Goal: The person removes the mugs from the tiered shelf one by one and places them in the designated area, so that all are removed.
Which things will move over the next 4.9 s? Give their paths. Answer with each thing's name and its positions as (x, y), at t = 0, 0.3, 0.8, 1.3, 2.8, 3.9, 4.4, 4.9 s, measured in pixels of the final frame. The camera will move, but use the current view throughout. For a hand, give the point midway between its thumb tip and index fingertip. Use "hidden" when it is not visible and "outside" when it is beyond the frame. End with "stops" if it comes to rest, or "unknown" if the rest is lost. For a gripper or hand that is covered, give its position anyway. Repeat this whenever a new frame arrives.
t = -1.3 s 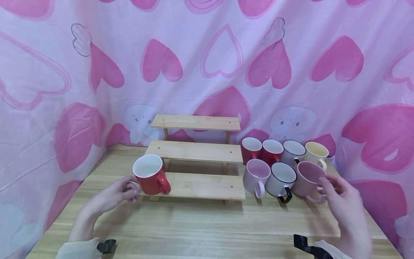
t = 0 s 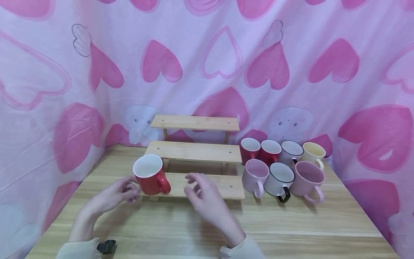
red mug with white interior: (150, 176) (150, 176) (151, 176) (153, 174) (269, 129) (354, 166) (345, 180) (338, 181)
right hand: (184, 185) (166, 185) (158, 185) (158, 185) (286, 144) (373, 183) (364, 197) (356, 199)

